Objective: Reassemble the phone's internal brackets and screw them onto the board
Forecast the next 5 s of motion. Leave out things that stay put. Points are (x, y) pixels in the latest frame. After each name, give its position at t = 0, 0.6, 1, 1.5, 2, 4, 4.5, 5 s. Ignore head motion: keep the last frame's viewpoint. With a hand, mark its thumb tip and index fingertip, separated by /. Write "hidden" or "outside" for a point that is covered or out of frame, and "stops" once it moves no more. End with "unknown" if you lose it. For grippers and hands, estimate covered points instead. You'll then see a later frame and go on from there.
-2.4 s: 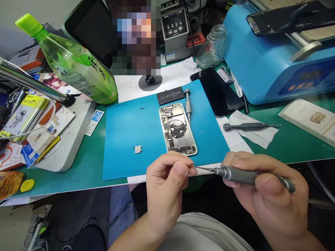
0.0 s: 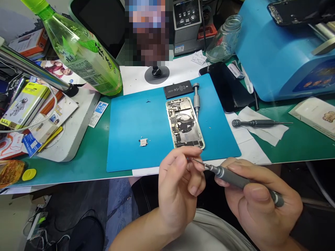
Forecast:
gray precision screwdriver: (239, 181) (235, 174) (236, 174) (241, 182) (254, 168) hidden (256, 113) (251, 112)
tiny screw: hidden hidden hidden hidden (206, 147) hidden (215, 132) (217, 132)
left hand: (187, 150)/(198, 152) (192, 151)/(198, 154) (192, 151)/(198, 154) (191, 152)/(198, 155) (180, 159)/(193, 146) (194, 158)/(199, 143) stops
right hand: (251, 185)/(234, 170) (246, 174)/(228, 164) (248, 178)/(229, 166) (244, 185)/(237, 169) (267, 174)/(253, 157) unknown

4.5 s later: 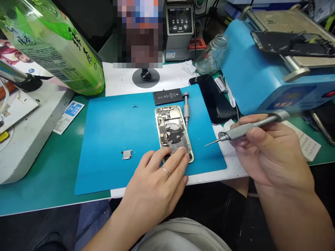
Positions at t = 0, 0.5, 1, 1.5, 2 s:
gray precision screwdriver: (245, 130) (239, 127) (235, 126) (230, 141) (225, 151)
tiny screw: (205, 146) (206, 144) (208, 143) (194, 157) hidden

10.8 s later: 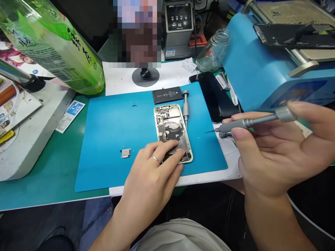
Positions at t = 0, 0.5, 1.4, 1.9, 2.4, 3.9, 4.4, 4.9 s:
gray precision screwdriver: (247, 123) (230, 120) (246, 137) (241, 137) (243, 137) hidden hidden (249, 141)
tiny screw: hidden hidden (205, 162) (200, 160) (200, 159) (199, 160) (198, 161) (197, 162)
left hand: (177, 162)/(184, 150) (179, 163)/(184, 149) (205, 165)/(208, 159) (197, 160)/(204, 164) (196, 160)/(200, 163) (194, 162)/(200, 165) (193, 162)/(198, 163) (189, 162)/(193, 159)
right hand: (227, 128)/(306, 100) (216, 128)/(251, 100) (250, 139)/(275, 113) (242, 139)/(277, 115) (245, 138)/(281, 114) unknown

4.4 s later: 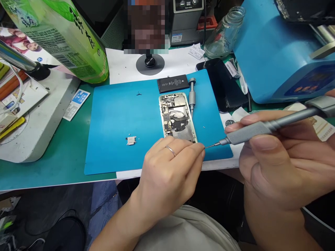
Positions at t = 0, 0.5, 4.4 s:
left hand: (200, 149)/(205, 151) (196, 149)/(200, 146) (182, 146)/(184, 141)

